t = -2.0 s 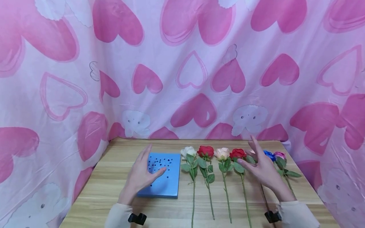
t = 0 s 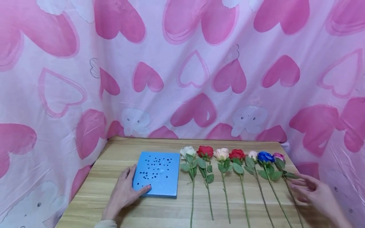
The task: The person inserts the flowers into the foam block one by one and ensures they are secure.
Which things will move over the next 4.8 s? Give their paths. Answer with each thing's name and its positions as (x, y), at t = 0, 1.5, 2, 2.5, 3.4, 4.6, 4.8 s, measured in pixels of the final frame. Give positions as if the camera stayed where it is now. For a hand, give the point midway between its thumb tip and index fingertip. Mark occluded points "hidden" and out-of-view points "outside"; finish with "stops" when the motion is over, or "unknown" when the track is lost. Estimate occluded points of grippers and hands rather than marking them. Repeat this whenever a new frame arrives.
pink rose: (286, 178) (286, 178) (284, 176) (285, 172) (291, 159) (277, 136) (270, 133)
right hand: (293, 182) (290, 194) (292, 195) (292, 194) (292, 175) (273, 149) (267, 145)

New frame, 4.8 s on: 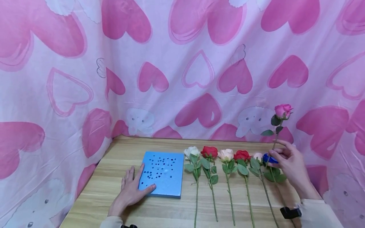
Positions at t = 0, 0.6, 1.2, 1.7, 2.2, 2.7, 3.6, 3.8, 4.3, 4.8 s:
pink rose: (277, 134) (255, 126) (237, 122) (224, 122) (213, 122) (202, 121) (181, 121) (176, 120) (170, 120) (163, 122)
right hand: (273, 146) (252, 139) (236, 134) (224, 134) (212, 136) (201, 134) (180, 133) (175, 132) (169, 131) (163, 133)

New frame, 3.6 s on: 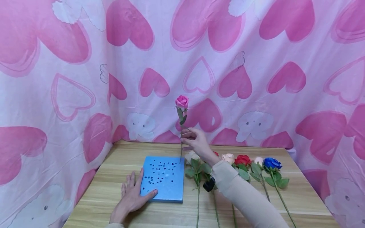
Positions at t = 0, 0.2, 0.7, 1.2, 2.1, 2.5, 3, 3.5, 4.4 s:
pink rose: (182, 125) (177, 124) (171, 124) (165, 126) (159, 129) (157, 130) (154, 133) (153, 133) (155, 129)
right hand: (181, 137) (176, 136) (170, 135) (164, 137) (157, 140) (154, 140) (152, 142) (152, 144) (158, 140)

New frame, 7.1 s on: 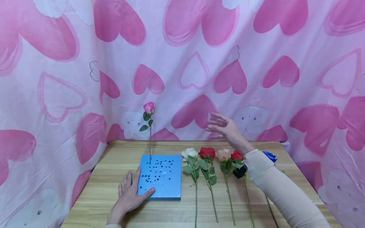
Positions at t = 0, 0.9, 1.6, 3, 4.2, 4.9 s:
right hand: (211, 120) (234, 117) (251, 118) (279, 144) (281, 171) (275, 179)

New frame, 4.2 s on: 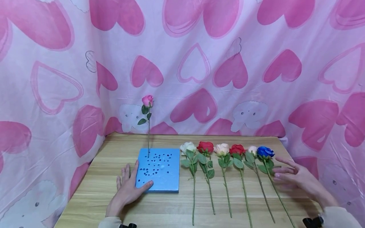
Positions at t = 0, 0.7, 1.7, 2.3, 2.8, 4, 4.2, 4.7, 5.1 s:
blue rose: (269, 174) (269, 174) (269, 175) (270, 174) (271, 168) (263, 140) (257, 136) (243, 128) (230, 123)
right hand: (279, 166) (273, 173) (271, 177) (273, 178) (273, 172) (267, 144) (259, 140) (243, 132) (229, 126)

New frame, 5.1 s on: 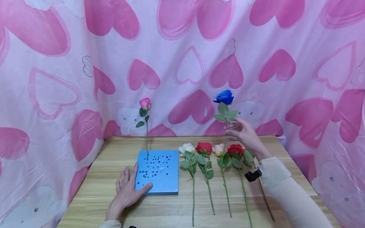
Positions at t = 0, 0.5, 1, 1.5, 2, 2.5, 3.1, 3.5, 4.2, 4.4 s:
blue rose: (227, 124) (211, 121) (197, 120) (185, 119) (175, 119) (170, 121) (169, 124) (168, 125) (162, 124) (161, 124)
right hand: (226, 126) (211, 124) (197, 124) (184, 121) (175, 121) (169, 123) (168, 124) (167, 126) (160, 125) (159, 125)

